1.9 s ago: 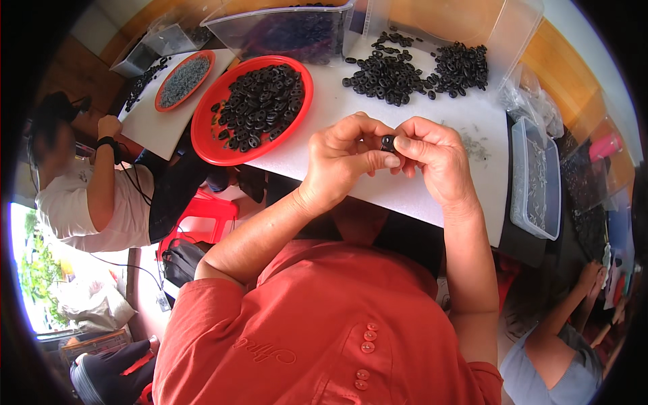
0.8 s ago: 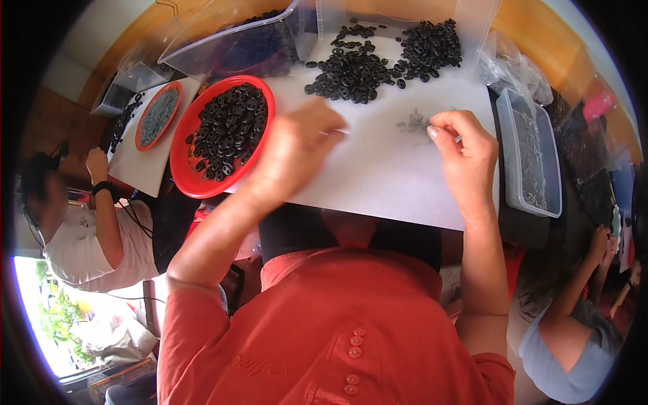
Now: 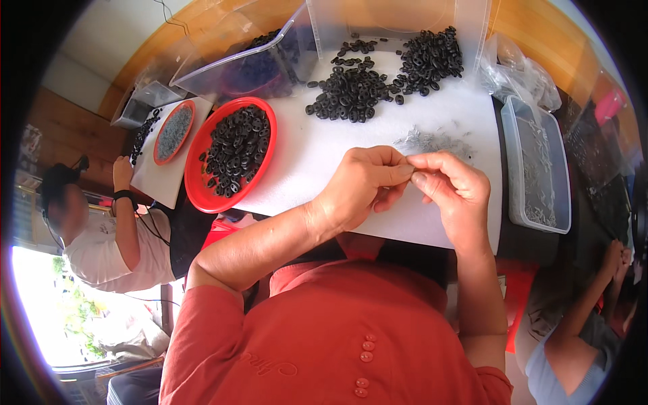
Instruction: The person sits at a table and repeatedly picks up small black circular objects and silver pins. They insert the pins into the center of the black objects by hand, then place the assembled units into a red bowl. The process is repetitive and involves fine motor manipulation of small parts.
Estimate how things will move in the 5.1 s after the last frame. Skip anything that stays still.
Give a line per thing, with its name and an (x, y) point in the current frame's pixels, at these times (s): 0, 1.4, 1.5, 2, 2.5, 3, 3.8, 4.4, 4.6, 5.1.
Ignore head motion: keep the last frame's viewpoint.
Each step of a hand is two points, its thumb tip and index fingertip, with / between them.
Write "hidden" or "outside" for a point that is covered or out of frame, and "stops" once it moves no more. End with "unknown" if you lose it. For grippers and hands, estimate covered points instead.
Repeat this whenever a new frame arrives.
thin silver pin: (412, 169) hidden hidden hidden hidden hidden (379, 160) (378, 161) stops
left hand: (409, 165)/(409, 176) (366, 100)/(363, 100) (371, 118)/(368, 116) (357, 170)/(355, 163) (367, 161)/(360, 153) (361, 158)/(359, 154) (367, 161)/(371, 163) (368, 163)/(370, 166) stops
right hand: (418, 174)/(416, 163) (423, 179)/(429, 180) (426, 178)/(431, 180) (424, 177)/(431, 176) (425, 176)/(432, 176) (425, 177)/(431, 177) (388, 160)/(388, 160) (386, 162)/(386, 161) (385, 161)/(385, 160) (381, 163)/(384, 163)

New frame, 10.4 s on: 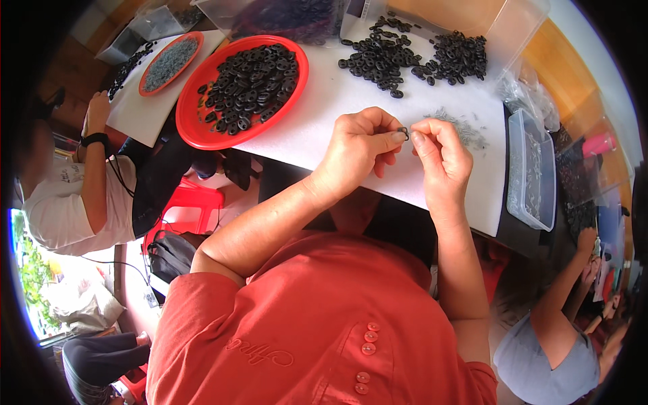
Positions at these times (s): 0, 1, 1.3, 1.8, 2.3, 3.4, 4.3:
small black plastic ring piece: (403, 133) (401, 135) (403, 135) (401, 134) (403, 136) (391, 125) (386, 120)
thin silver pin: (409, 134) (407, 136) (409, 136) hidden hidden (397, 124) hidden
left hand: (401, 134)/(399, 136) (398, 138)/(398, 136) (398, 139)/(399, 135) (402, 136)/(399, 138) (400, 134)/(399, 137) (385, 122)/(387, 128) (380, 118)/(381, 120)
right hand: (416, 132)/(417, 131) (414, 134)/(416, 135) (416, 133)/(419, 134) (415, 134)/(418, 135) (412, 133)/(418, 136) (417, 104)/(421, 102) (409, 126)/(407, 120)

